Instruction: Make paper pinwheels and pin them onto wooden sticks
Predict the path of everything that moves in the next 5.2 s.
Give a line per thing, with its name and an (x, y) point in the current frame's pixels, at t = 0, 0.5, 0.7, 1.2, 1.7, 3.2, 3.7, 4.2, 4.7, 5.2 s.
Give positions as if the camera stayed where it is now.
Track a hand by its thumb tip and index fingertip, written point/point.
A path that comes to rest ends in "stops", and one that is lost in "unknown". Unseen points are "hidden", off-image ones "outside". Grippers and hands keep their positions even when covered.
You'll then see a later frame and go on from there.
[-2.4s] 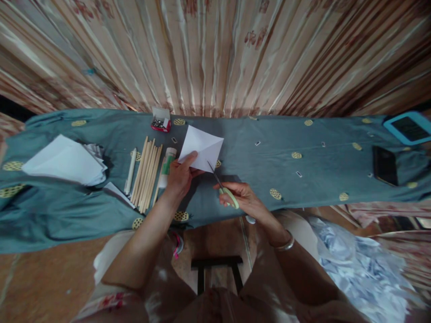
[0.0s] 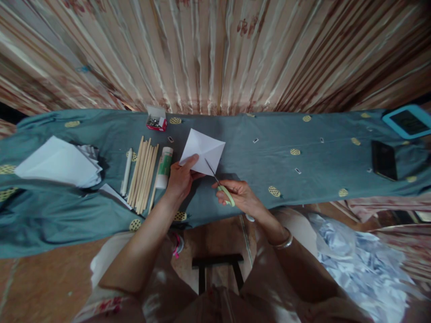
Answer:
white paper square: (203, 152) (203, 152) (203, 152) (199, 151) (198, 151) (192, 149) (200, 152) (203, 155) stops
green-handled scissors: (220, 184) (219, 184) (220, 184) (218, 185) (248, 171) (230, 183) (226, 191) stops
left hand: (200, 156)/(198, 156) (201, 155)/(198, 158) (201, 156)/(198, 157) (197, 154)/(194, 154) (196, 155)/(191, 153) (200, 156)/(192, 153) (207, 159)/(201, 155) (209, 161)/(204, 158) (209, 160)/(204, 157) (210, 164)/(204, 160)
right hand: (216, 195)/(213, 189) (215, 195)/(212, 190) (214, 195)/(213, 190) (213, 199)/(211, 191) (243, 180)/(238, 174) (223, 197)/(222, 188) (222, 208)/(222, 200) (222, 207)/(221, 198) stops

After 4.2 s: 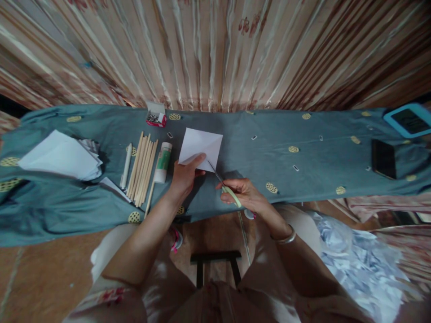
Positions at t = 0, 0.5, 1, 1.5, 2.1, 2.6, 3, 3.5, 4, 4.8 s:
white paper square: (201, 150) (201, 149) (202, 150) (205, 151) (206, 153) (206, 153) (206, 154) (206, 153) (205, 153) (207, 156)
green-handled scissors: (223, 185) (222, 184) (223, 183) (224, 183) (224, 183) (223, 183) (224, 182) (223, 182) (223, 182) (249, 155)
left hand: (206, 156)/(202, 153) (206, 155)/(201, 153) (207, 159)/(202, 155) (209, 161)/(204, 157) (211, 163)/(206, 159) (212, 164)/(206, 160) (211, 164)/(206, 160) stops
right hand: (218, 200)/(218, 193) (218, 199)/(218, 193) (218, 197)/(219, 191) (218, 197)/(218, 191) (217, 197)/(217, 189) (217, 197)/(217, 189) (217, 197)/(218, 189) (217, 197)/(219, 190) (216, 196)/(219, 189) (236, 164)/(238, 157)

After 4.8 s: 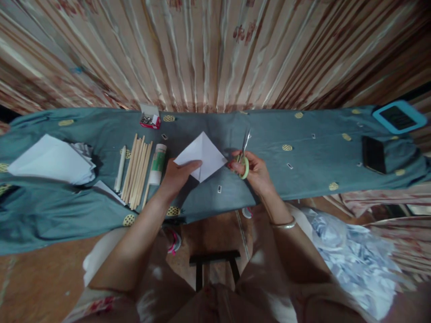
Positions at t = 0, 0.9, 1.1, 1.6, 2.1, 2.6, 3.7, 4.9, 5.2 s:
white paper square: (201, 157) (224, 155) (230, 147) (206, 152) (183, 141) (186, 143) (187, 144) (191, 148) (193, 148)
green-handled scissors: (243, 154) (252, 138) (260, 137) (235, 146) (212, 179) stops
left hand: (204, 162)/(198, 159) (207, 170)/(203, 172) (201, 161)/(201, 162) (200, 152)/(203, 148) (176, 143)/(186, 140) (180, 143)/(190, 142) (179, 146)/(187, 141) (185, 149)/(194, 147) (186, 148)/(194, 146)
right hand: (230, 164)/(232, 157) (233, 146)/(242, 141) (242, 142)/(249, 141) (219, 150)/(226, 150) (206, 190)/(207, 187) stops

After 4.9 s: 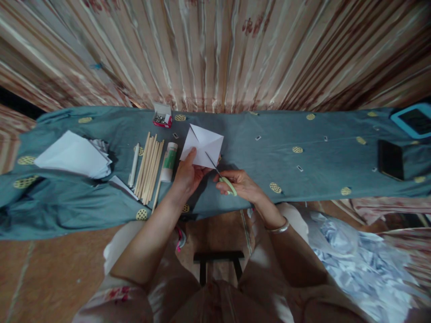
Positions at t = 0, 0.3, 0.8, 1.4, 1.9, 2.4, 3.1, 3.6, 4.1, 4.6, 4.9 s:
white paper square: (202, 146) (203, 147) (202, 146) (194, 141) (221, 163) (226, 171) (228, 157) (207, 144) (210, 145) (213, 147) (213, 148)
green-handled scissors: (220, 176) (221, 175) (220, 175) (227, 182) (253, 158) (247, 162) (251, 157) (239, 172) (235, 179) stops
left hand: (196, 148)/(204, 146) (197, 147)/(205, 144) (196, 149)/(204, 143) (186, 143)/(192, 140) (220, 158)/(218, 160) (227, 166)/(221, 167) (234, 169)/(228, 168) (210, 154)/(205, 152) (215, 155)/(208, 155) (215, 157)/(210, 157) (216, 158)/(209, 159)
right hand: (214, 188)/(215, 184) (214, 187)/(216, 184) (214, 187)/(216, 184) (222, 197)/(222, 191) (241, 170)/(242, 163) (236, 175)/(240, 166) (236, 165)/(242, 161) (236, 176)/(230, 179) (231, 188)/(228, 187) stops

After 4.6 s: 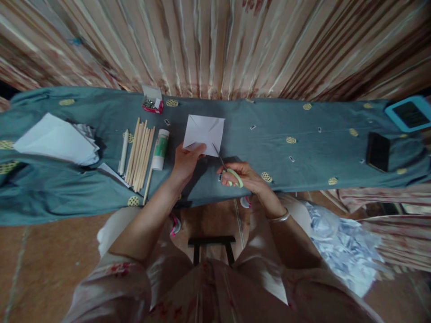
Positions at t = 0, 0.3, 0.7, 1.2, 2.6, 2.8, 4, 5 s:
white paper square: (204, 135) (204, 136) (204, 135) (203, 135) (209, 139) (209, 139) (210, 141) (223, 156)
green-handled scissors: (225, 167) (225, 168) (224, 167) (223, 167) (224, 169) (224, 169) (224, 169) (273, 154)
left hand: (207, 146)/(201, 146) (208, 146)/(201, 147) (207, 146)/(201, 146) (207, 147)/(201, 146) (211, 152)/(205, 149) (211, 151)/(205, 149) (210, 151)/(206, 147) (214, 161)/(213, 145)
right hand: (220, 175)/(219, 176) (221, 177)/(219, 176) (219, 180)/(220, 178) (218, 179)/(218, 177) (217, 180)/(218, 175) (217, 180)/(217, 176) (218, 183)/(217, 175) (267, 162)/(275, 154)

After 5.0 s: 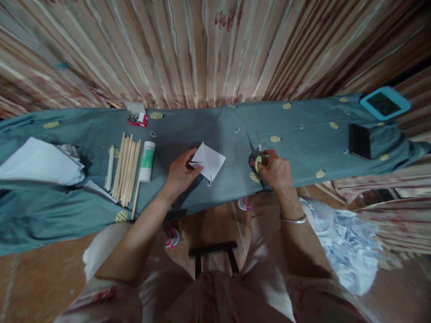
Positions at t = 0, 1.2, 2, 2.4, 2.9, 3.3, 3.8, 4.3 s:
white and green glue stick: (147, 160) (147, 160) (153, 160) (196, 164) (220, 152) (220, 148) (218, 149) (214, 149)
white glue stick cap: (145, 176) (145, 176) (143, 173) (179, 176) (168, 166) (171, 167) (174, 168) (174, 168)
left hand: (201, 167)/(199, 152) (202, 172)/(204, 161) (152, 171)/(149, 159) (186, 169)/(188, 168) (179, 165)/(180, 158) (185, 165)/(190, 154) (213, 190)/(213, 172) (213, 189)/(213, 172)
right hand: (255, 162)/(262, 154) (262, 161)/(263, 157) (240, 156)/(239, 151) (196, 173)/(196, 169) (221, 143)/(223, 156) (216, 150)/(218, 155) (210, 153)/(218, 156) (205, 156)/(215, 155)

